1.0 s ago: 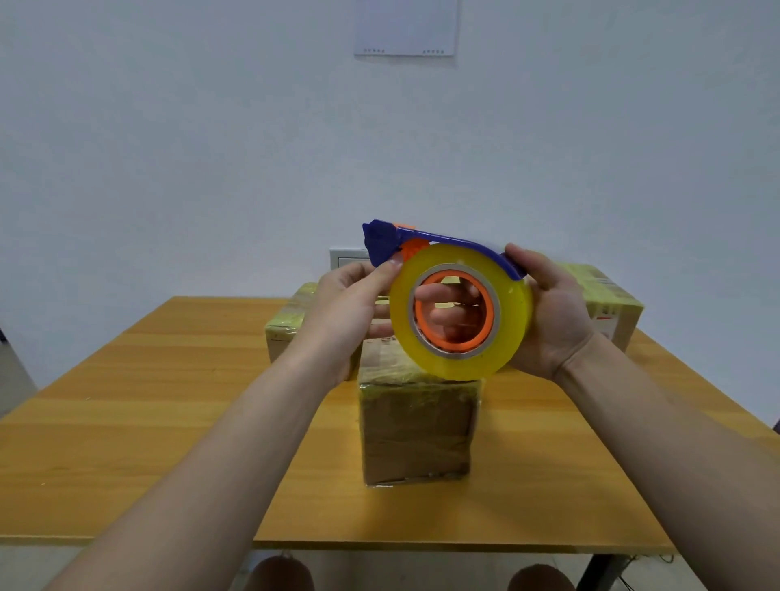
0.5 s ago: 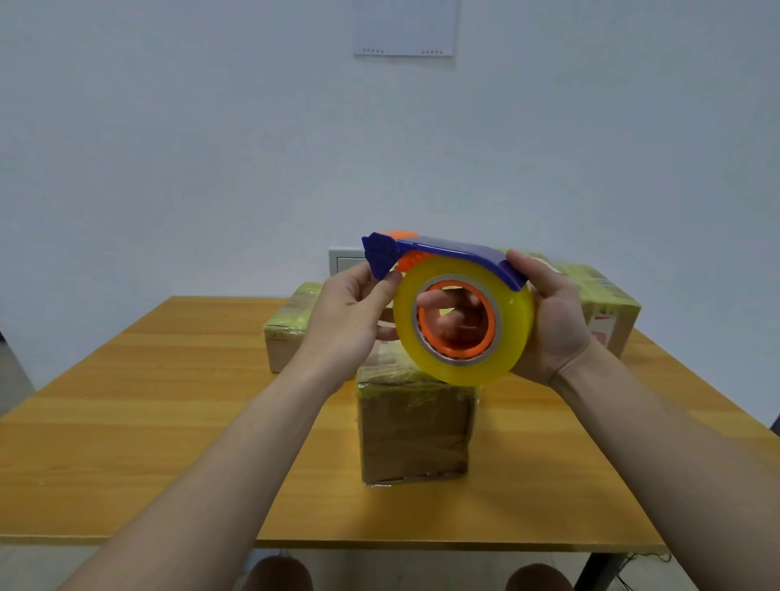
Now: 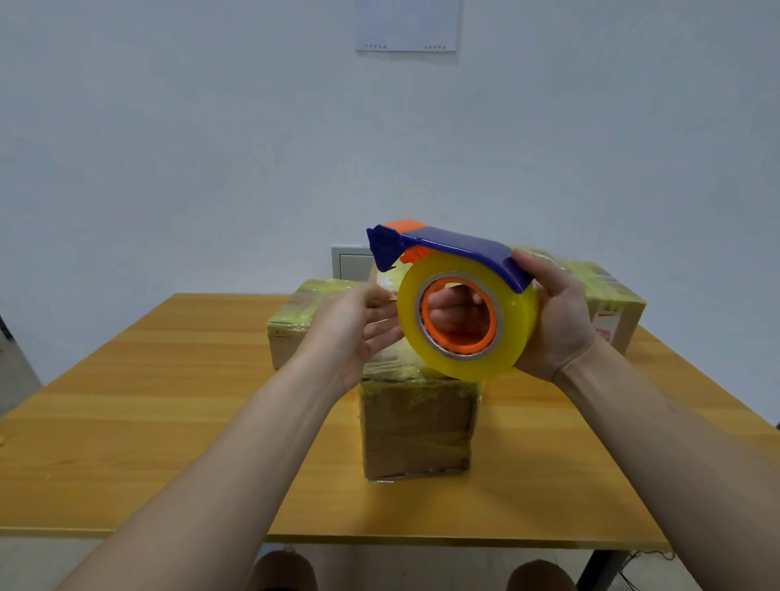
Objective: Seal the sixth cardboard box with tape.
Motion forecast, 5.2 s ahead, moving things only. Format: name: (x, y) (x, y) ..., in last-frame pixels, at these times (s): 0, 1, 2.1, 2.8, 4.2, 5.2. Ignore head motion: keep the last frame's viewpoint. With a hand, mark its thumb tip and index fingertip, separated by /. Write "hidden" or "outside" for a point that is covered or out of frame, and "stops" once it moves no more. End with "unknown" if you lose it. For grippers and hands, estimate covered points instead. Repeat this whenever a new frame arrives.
blue and orange tape dispenser with yellow tape roll: (461, 305) (519, 333) (492, 336) (505, 334) (626, 359) (611, 312)
brown cardboard box with yellow-taped top: (418, 411) (418, 411) (418, 411) (418, 411) (436, 396) (428, 396)
left hand: (387, 294)/(396, 296) (383, 325)/(381, 327) (361, 361)/(355, 359) (421, 309)/(442, 331) (513, 371)/(493, 351) (501, 342)/(487, 352)
right hand: (504, 253)/(454, 273) (532, 269)/(500, 327) (472, 287)/(465, 329) (484, 294)/(482, 331) (611, 329)/(594, 375) (572, 307)/(604, 324)

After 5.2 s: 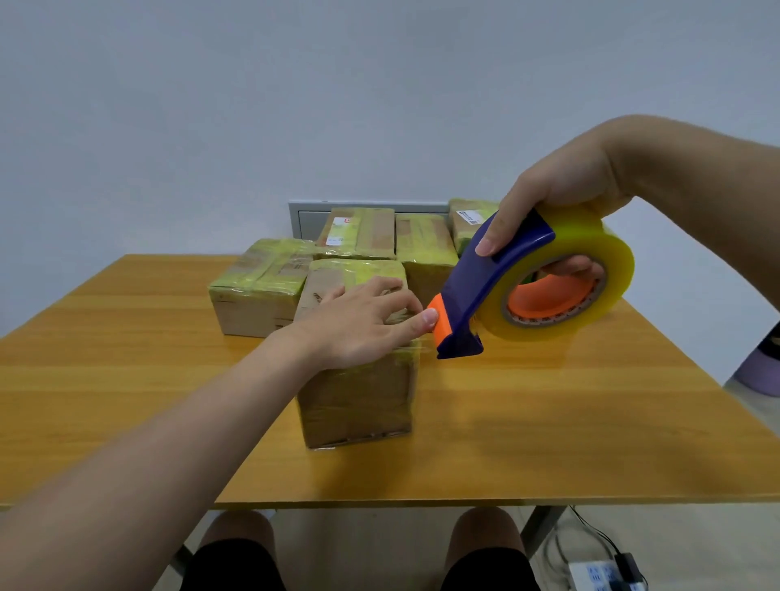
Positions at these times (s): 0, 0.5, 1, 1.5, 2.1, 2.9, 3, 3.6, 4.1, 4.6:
blue and orange tape dispenser with yellow tape roll: (536, 278) (494, 322) (424, 224) (360, 229) (370, 235) (398, 238) (401, 239) (293, 263) (188, 282) (314, 344)
brown cardboard box with yellow-taped top: (357, 366) (356, 362) (353, 345) (345, 360) (348, 355) (352, 354) (352, 354) (259, 380) (87, 363) (122, 301)
left hand: (433, 309)/(428, 317) (432, 328)/(416, 288) (426, 338)/(409, 312) (365, 335)/(362, 322) (320, 323)/(339, 313) (395, 349)/(377, 328) (404, 356)/(380, 329) (311, 384)/(249, 322) (140, 350)/(63, 327) (235, 296)/(218, 260)
right hand: (496, 272)/(530, 291) (422, 329)/(465, 333) (408, 192)/(409, 228) (347, 229)/(354, 234) (356, 243)/(360, 233) (395, 238)/(383, 245) (411, 239)/(385, 248) (345, 244)/(293, 258) (181, 279)/(185, 304) (282, 365)/(317, 360)

